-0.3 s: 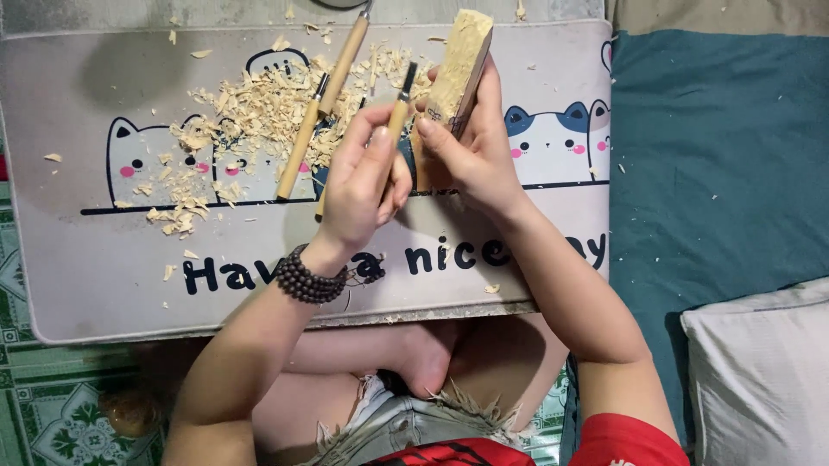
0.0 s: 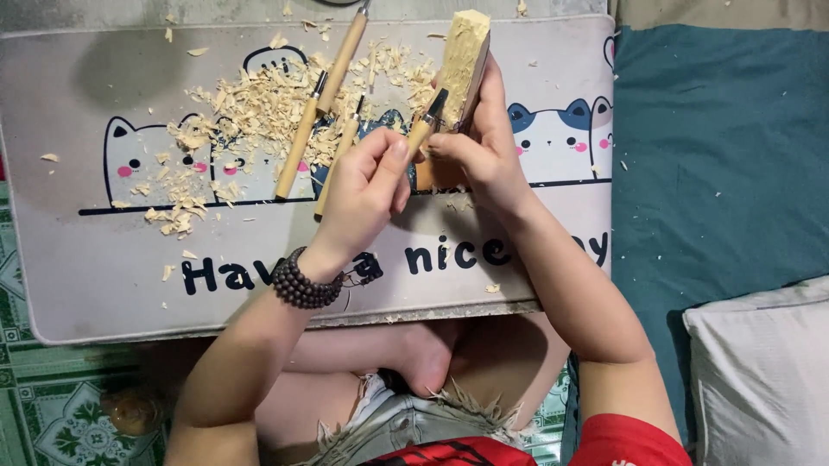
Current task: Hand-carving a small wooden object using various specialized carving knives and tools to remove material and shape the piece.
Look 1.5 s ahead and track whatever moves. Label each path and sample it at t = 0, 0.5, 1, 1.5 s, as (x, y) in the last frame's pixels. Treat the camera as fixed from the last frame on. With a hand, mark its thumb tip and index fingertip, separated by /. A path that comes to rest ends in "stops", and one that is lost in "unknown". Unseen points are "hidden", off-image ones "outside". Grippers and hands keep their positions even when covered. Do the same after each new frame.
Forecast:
left hand: (402, 147)/(413, 164) (410, 162)/(412, 131) (411, 153)/(414, 114) (412, 150)/(409, 110)
right hand: (439, 146)/(465, 43) (416, 141)/(483, 42) (421, 131)/(487, 33) (425, 112)/(478, 40)

